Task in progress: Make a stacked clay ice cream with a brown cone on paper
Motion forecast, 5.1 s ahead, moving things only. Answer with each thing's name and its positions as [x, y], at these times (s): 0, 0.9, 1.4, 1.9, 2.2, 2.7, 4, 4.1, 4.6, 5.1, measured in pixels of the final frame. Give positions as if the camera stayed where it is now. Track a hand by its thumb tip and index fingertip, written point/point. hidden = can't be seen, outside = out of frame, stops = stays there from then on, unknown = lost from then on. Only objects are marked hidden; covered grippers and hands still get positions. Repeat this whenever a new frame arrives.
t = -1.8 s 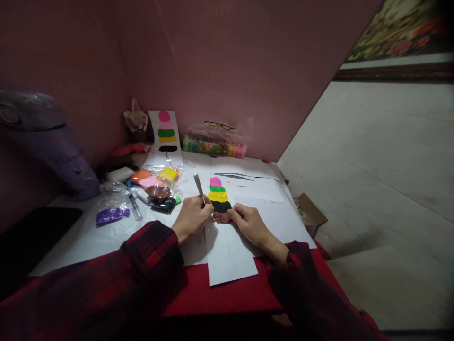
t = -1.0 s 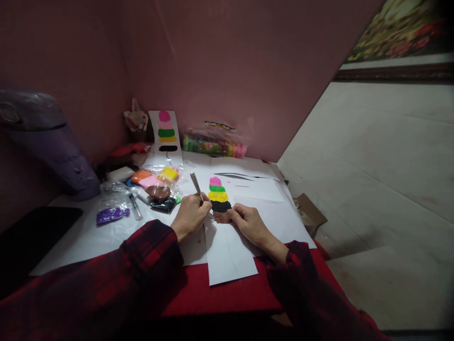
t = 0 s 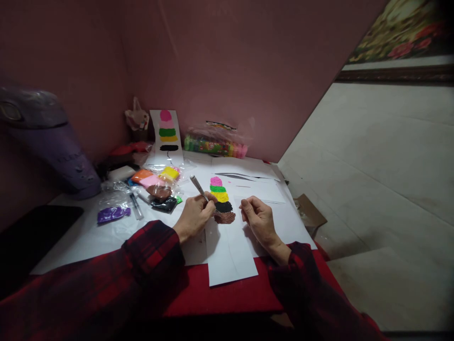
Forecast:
small metal fork: [204, 195] [240, 204] [259, 205] [252, 205] stops
left hand: [212, 201]/[217, 203] [232, 217]/[236, 213] [234, 248]/[229, 248] stops
right hand: [242, 201]/[242, 211] [237, 213]/[238, 219] [242, 209]/[246, 211] [237, 212]/[240, 212] [236, 213]/[239, 213] [239, 214]/[240, 214] [241, 212]/[241, 211] stops

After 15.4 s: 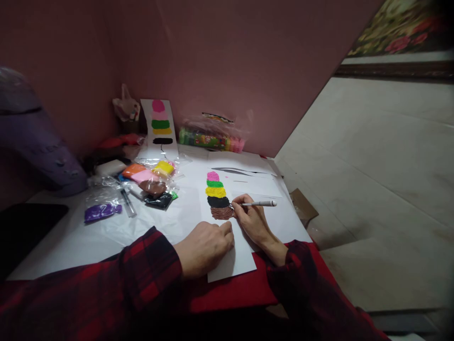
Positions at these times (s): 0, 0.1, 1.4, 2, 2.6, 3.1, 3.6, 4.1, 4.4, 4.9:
right hand: [234, 202]/[234, 205] [234, 201]/[235, 205] [243, 194]/[237, 207] stops

